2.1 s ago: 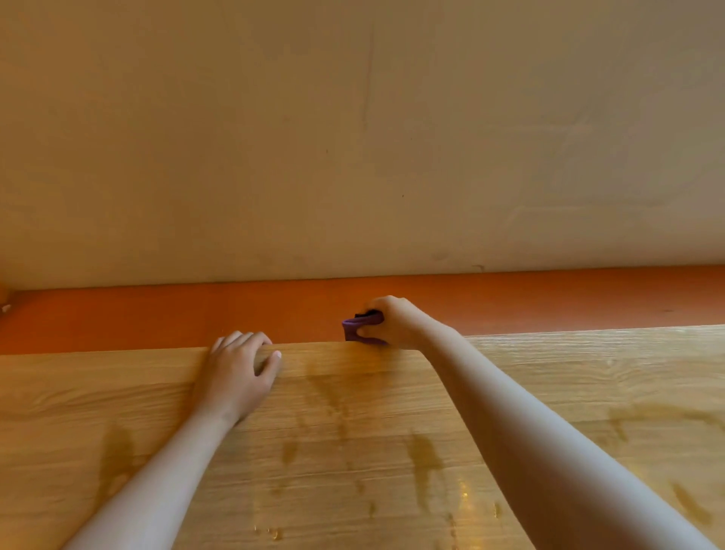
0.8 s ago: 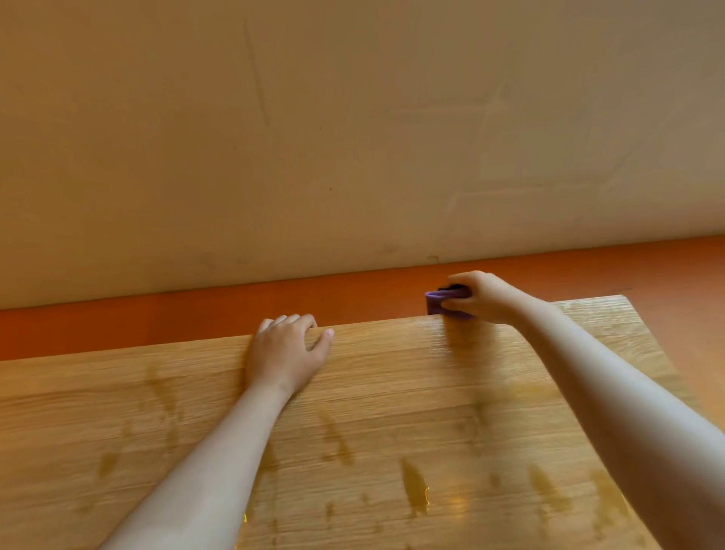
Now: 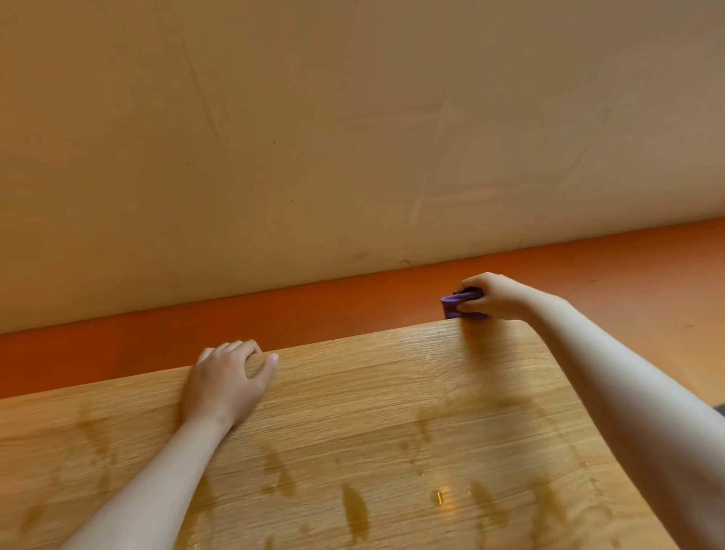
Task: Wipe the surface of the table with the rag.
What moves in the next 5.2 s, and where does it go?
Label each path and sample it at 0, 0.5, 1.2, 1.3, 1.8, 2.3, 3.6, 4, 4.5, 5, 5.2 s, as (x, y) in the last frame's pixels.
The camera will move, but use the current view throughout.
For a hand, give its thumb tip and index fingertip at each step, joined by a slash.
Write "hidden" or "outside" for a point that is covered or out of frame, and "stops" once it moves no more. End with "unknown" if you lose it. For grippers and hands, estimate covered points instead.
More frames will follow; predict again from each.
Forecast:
purple folded rag: (462, 304) (538, 291) (496, 307) (441, 330) outside outside outside outside outside outside outside
left hand: (273, 354)/(261, 367) (273, 355)/(261, 366) (271, 355)/(262, 361) (254, 348)/(250, 335) outside outside outside outside outside outside outside
right hand: (459, 307)/(460, 307) (538, 294)/(533, 290) (491, 305)/(489, 303) (433, 327)/(432, 321) outside outside outside outside outside outside outside

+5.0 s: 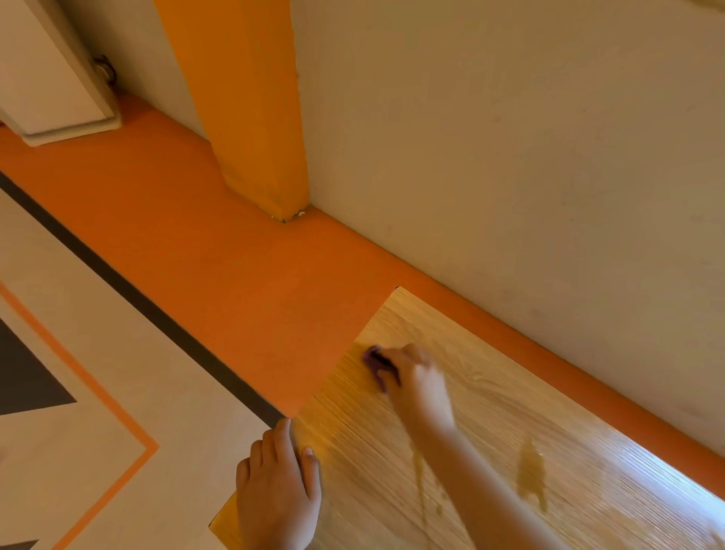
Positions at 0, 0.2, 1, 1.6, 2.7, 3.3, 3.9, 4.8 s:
purple folded rag: (379, 366) (346, 390) (393, 378) (350, 489) (286, 443) (296, 476) (397, 467) outside
left hand: (306, 448)/(287, 439) (306, 447)/(286, 440) (293, 481)/(257, 450) outside/(259, 510) outside outside/(179, 521) (280, 479)/(264, 451) (282, 481)/(264, 452)
right hand: (381, 365)/(377, 346) (350, 392)/(344, 373) (398, 376)/(391, 360) (352, 490)/(337, 464) (287, 442)/(284, 415) (299, 474)/(292, 447) (408, 471)/(402, 442) outside/(380, 539)

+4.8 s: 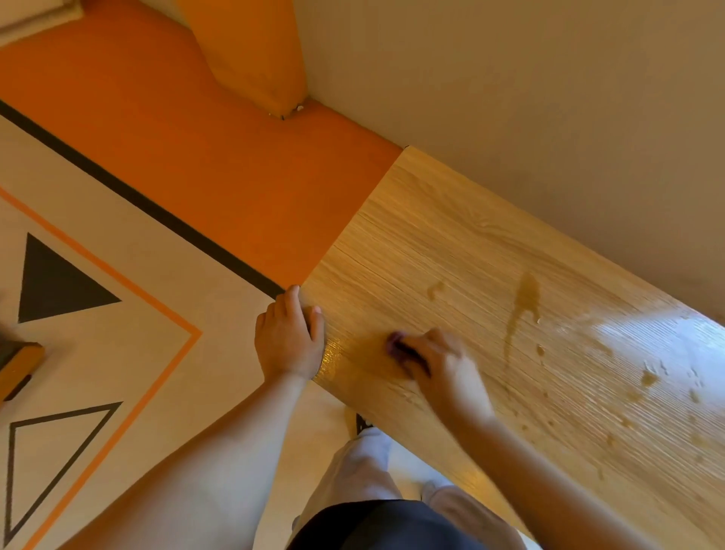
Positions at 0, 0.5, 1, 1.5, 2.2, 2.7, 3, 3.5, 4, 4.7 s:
purple folded rag: (406, 353) (487, 307) (383, 379) (427, 282) (472, 212) (615, 279) (506, 229) (628, 322) (538, 292) (495, 298)
left hand: (315, 308)/(296, 291) (315, 307)/(297, 291) (315, 307)/(297, 284) (389, 276)/(378, 246) (390, 273)/(375, 256) (393, 275)/(375, 258) (393, 274)/(377, 257) (392, 271)/(376, 249) stops
right hand: (404, 360)/(399, 340) (489, 307)/(487, 292) (386, 384)/(378, 365) (429, 279)/(425, 264) (477, 211)/(480, 198) (617, 278)/(625, 273) (510, 219)/(512, 217) (634, 320)/(639, 315) (542, 289)/(549, 281) (500, 291)/(505, 292)

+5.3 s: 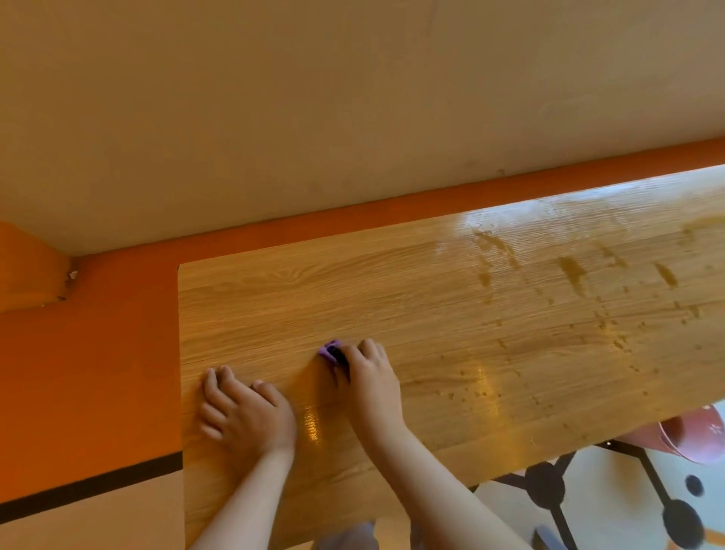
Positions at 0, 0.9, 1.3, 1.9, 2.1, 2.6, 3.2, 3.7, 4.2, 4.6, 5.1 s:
purple folded rag: (335, 358) (336, 411) (509, 402) (466, 414) (496, 438) (425, 436) (330, 506) (588, 438) (463, 441) (625, 377) (525, 353)
left hand: (260, 386)/(229, 376) (259, 386)/(229, 375) (259, 385)/(229, 374) (258, 385)/(228, 373) (258, 385)/(227, 372) (257, 385)/(227, 374) (257, 385)/(228, 373) (258, 385)/(230, 373) (385, 391)/(361, 361) (427, 366)/(401, 343) (431, 367)/(402, 345)
right hand: (340, 355)/(341, 342) (341, 418)/(342, 395) (506, 406)/(511, 390) (461, 420)/(465, 399) (487, 443)/(493, 421) (421, 448)/(423, 418) (325, 521)/(332, 490) (584, 433)/(587, 431) (460, 447)/(459, 427) (627, 384)/(628, 368) (524, 355)/(514, 339)

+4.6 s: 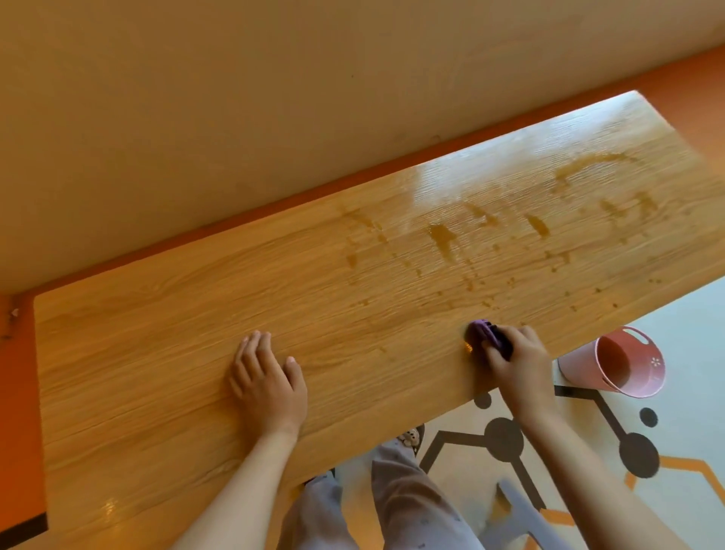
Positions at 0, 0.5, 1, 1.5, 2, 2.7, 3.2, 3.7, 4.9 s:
purple folded rag: (487, 338) (378, 332) (347, 343) (389, 232) (341, 266) (322, 244) (293, 248) (353, 188) (379, 226)
left hand: (288, 359)/(267, 340) (290, 360)/(267, 341) (288, 359)/(269, 344) (289, 359)/(271, 341) (290, 358)/(270, 340) (285, 352)/(269, 339) (287, 356)/(270, 343) (285, 355)/(270, 341) (345, 311)/(327, 288)
right hand: (487, 345)/(491, 329) (373, 334)/(371, 319) (342, 346)/(342, 330) (387, 230)/(388, 220) (340, 267)/(336, 256) (320, 243)/(317, 233) (292, 248)/(291, 237) (353, 186)/(355, 181) (380, 223)/(378, 213)

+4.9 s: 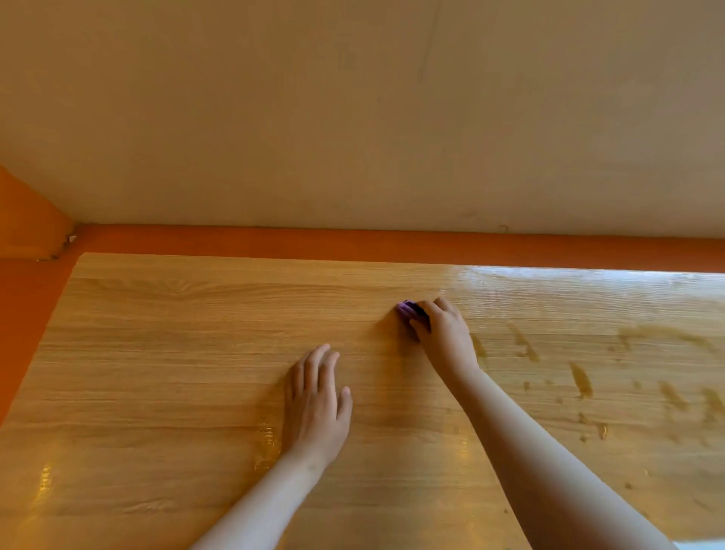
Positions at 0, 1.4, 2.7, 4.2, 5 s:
purple folded rag: (412, 316) (456, 294) (473, 453) (454, 509) (482, 471)
left hand: (344, 391)/(336, 360) (392, 371)/(379, 345) (389, 434)/(384, 404) (379, 477)/(373, 441) (379, 477)/(373, 441)
right hand: (414, 315)/(416, 303) (458, 297)/(455, 281) (466, 459)/(456, 438) (450, 514)/(447, 491) (478, 479)/(478, 462)

